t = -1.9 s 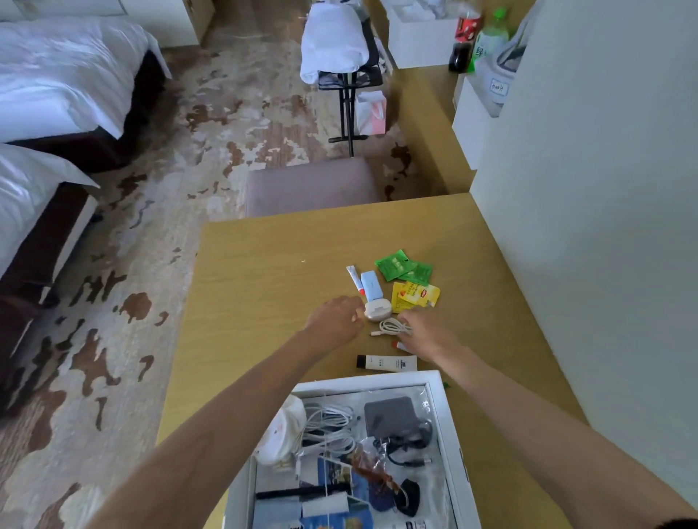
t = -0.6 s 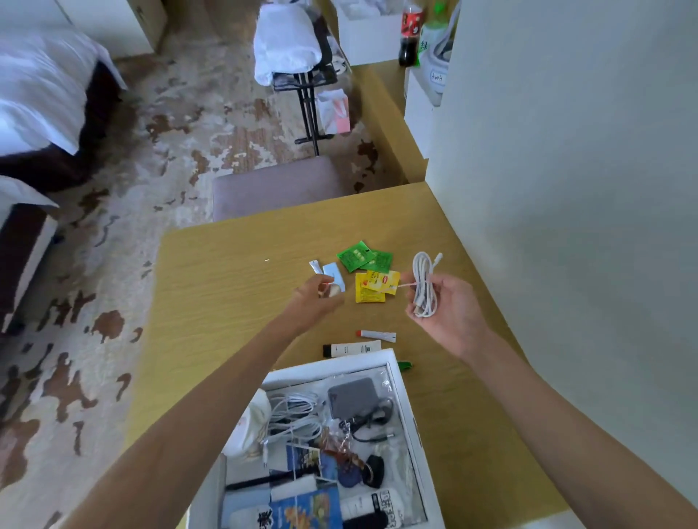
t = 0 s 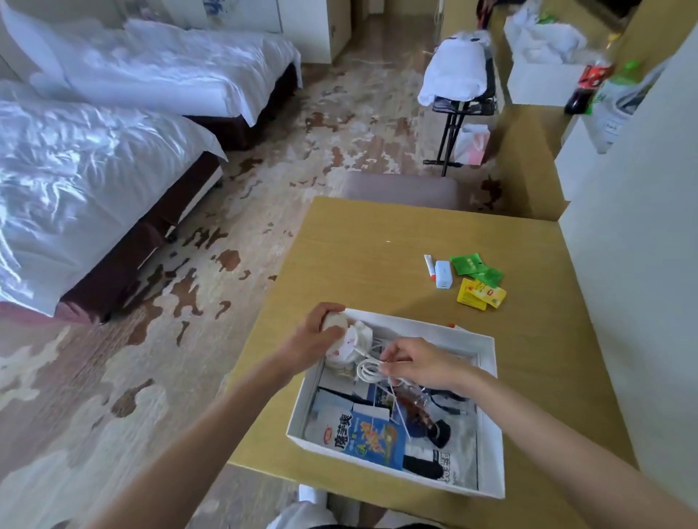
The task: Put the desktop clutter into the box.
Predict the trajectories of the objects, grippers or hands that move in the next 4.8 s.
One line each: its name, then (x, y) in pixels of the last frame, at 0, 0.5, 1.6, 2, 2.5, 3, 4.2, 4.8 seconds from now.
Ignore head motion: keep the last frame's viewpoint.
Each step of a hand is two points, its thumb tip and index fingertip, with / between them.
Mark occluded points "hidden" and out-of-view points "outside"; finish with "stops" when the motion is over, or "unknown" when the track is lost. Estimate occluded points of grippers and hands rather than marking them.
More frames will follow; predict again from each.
coiled white cable: (376, 370) (367, 385) (374, 385) stops
white rounded earbud case: (334, 323) (335, 344) (421, 419) (405, 421) stops
long green stick packet: (486, 370) (486, 370) (486, 370) (486, 370) (486, 370) (471, 357) (385, 369) (371, 397)
white tube with black cap: (446, 334) (446, 334) (446, 334) (446, 334) (446, 334) (452, 338) (334, 328) (354, 355)
left hand: (338, 327)/(344, 310) (334, 352)/(345, 333) (425, 423)/(438, 409) (430, 323)/(435, 322) (442, 305)/(447, 308) (441, 340)/(443, 334) (337, 342)/(333, 332) (348, 369)/(350, 350)
right hand: (377, 367)/(381, 365) (369, 392)/(375, 384) (486, 364)/(482, 360) (512, 332)/(506, 326) (475, 362)/(467, 351) (498, 365)/(487, 355) (411, 396)/(402, 380) (380, 372)/(383, 352)

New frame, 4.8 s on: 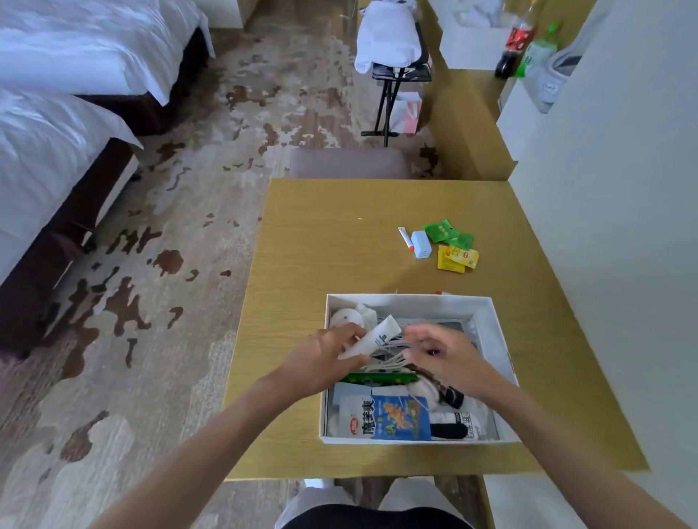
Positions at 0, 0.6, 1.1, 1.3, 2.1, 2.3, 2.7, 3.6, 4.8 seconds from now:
white tube with black cap: (371, 340) (446, 382) (446, 371) (454, 377) stops
mini toothpaste tube with red cap: (451, 296) (451, 296) (451, 296) (451, 296) (451, 296) (450, 297) (478, 268) (434, 299) hidden
small light blue box: (421, 243) (421, 243) (421, 243) (421, 243) (421, 243) (421, 243) (428, 247) (364, 303) (435, 337)
left hand: (370, 356)/(366, 336) (437, 385)/(439, 358) (412, 384)/(418, 381) (416, 351)/(420, 356) (422, 254)/(423, 258) (418, 249)/(418, 239) (434, 255)/(425, 235) (356, 291)/(385, 304) (452, 363)/(446, 309)
right hand: (402, 352)/(399, 331) (460, 394)/(466, 391) (489, 360)/(481, 367) (469, 348)/(467, 348) (456, 284)/(458, 286) (453, 297)/(452, 293) (475, 267)/(476, 264) (436, 295)/(424, 296) (434, 337)/(427, 336)

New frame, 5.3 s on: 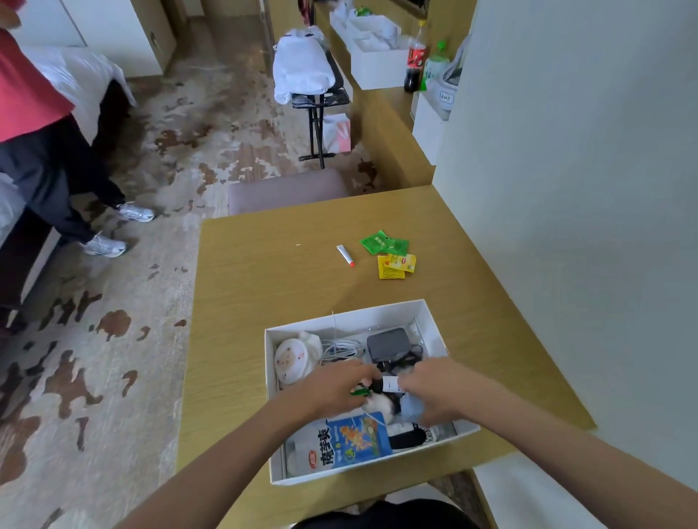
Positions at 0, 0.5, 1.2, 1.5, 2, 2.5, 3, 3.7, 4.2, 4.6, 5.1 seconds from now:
small light blue box: (411, 406) (422, 404) (422, 404) (422, 404) (422, 404) (422, 404) (422, 404) (422, 404) (411, 392) (401, 382) (390, 370)
yellow Lipton tea bag: (400, 262) (400, 262) (400, 262) (397, 269) (434, 258) (440, 248) (375, 316) (364, 332) (433, 411) (437, 410) (431, 422)
yellow tea bag: (388, 269) (388, 269) (388, 269) (388, 269) (395, 271) (405, 249) (361, 317) (342, 329) hidden hidden hidden
left hand: (367, 395)/(379, 374) (373, 330)/(381, 324) (375, 267)/(379, 268) (385, 270)/(379, 256) (381, 275)/(384, 256) (396, 248)/(403, 247) (345, 300)/(365, 315) (345, 340)/(339, 333) (395, 385)/(403, 390) (421, 412)/(408, 387) (387, 374)/(375, 362)
right hand: (417, 415)/(412, 393) (415, 318)/(413, 315) (408, 253)/(414, 252) (400, 274)/(411, 260) (436, 262)/(435, 270) (452, 250)/(449, 256) (388, 316)/(382, 293) (369, 328)/(367, 331) (430, 397)/(430, 397) (438, 396)/(442, 397) (433, 407)/(422, 401)

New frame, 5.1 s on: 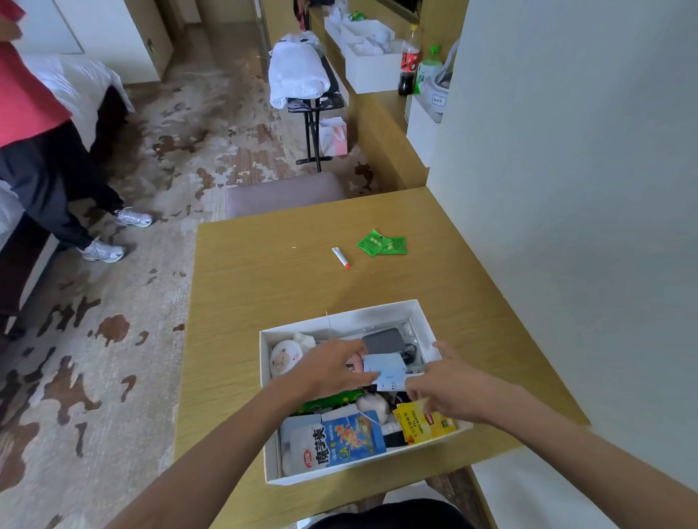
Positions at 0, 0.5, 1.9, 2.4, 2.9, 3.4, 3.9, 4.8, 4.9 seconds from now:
mini toothpaste tube with red cap: (340, 257) (340, 257) (340, 257) (340, 257) (347, 255) (346, 254) (348, 378) (332, 382) (332, 382)
small light blue box: (384, 370) (349, 386) (303, 410) stops
green tea sachet: (394, 247) (394, 247) (394, 247) (394, 247) (375, 251) (387, 238) (388, 334) (425, 418) (425, 418)
left hand: (380, 373)/(368, 361) (342, 396)/(330, 379) (341, 283)/(344, 282) (347, 254)/(338, 263) (343, 259)/(335, 255) (343, 261)/(348, 259) (352, 374)/(349, 366) (391, 396)/(394, 397) (389, 376)/(391, 377)
right hand: (426, 405)/(415, 399) (377, 402)/(370, 363) (404, 279)/(397, 274) (388, 261)/(385, 260) (367, 252)/(382, 231) (390, 234)/(392, 222) (389, 328)/(389, 325) (416, 406)/(412, 394) (412, 380)/(409, 375)

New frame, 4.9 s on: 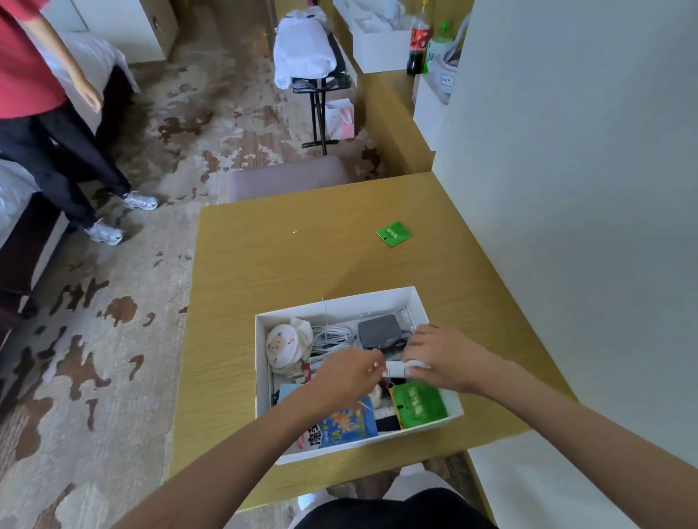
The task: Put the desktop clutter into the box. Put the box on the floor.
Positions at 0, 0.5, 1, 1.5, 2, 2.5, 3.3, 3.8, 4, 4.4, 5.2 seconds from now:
white cardboard box: (351, 374) (351, 374) (351, 374) (349, 389) (345, 356) (349, 319) (357, 311) (356, 313) (354, 313) (340, 318) (31, 465)
green tea sachet: (394, 233) (394, 233) (391, 232) (388, 252) (396, 232) (410, 279) (403, 330) stops
left hand: (383, 362)/(385, 363) (363, 264)/(365, 266) (362, 281)/(358, 299) (369, 296)/(358, 303) (353, 269)/(344, 272) (363, 247)/(364, 244) (277, 310)/(268, 287) (284, 312)/(268, 282) (284, 323)/(273, 306) (261, 343)/(270, 338) outside
right hand: (406, 366)/(403, 361) (429, 260)/(423, 265) (385, 240)/(389, 230) (383, 246)/(389, 229) (398, 226)/(396, 217) (405, 277)/(399, 263) (407, 334)/(384, 319) (417, 301)/(422, 296) (425, 308)/(421, 311) (414, 303)/(417, 311) (127, 369)/(130, 376)

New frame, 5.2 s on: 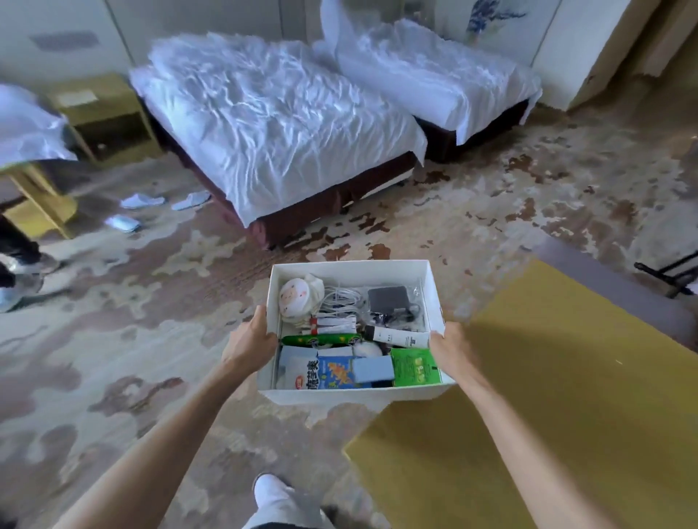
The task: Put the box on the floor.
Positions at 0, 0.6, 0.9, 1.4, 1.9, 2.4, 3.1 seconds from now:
white cardboard box: (353, 333) (128, 275) (24, 283) outside outside outside outside
left hand: (267, 334)/(269, 317) (31, 322)/(29, 309) outside outside outside outside outside
right hand: (436, 338)/(435, 345) (201, 248)/(207, 255) (92, 237)/(102, 243) outside outside outside outside

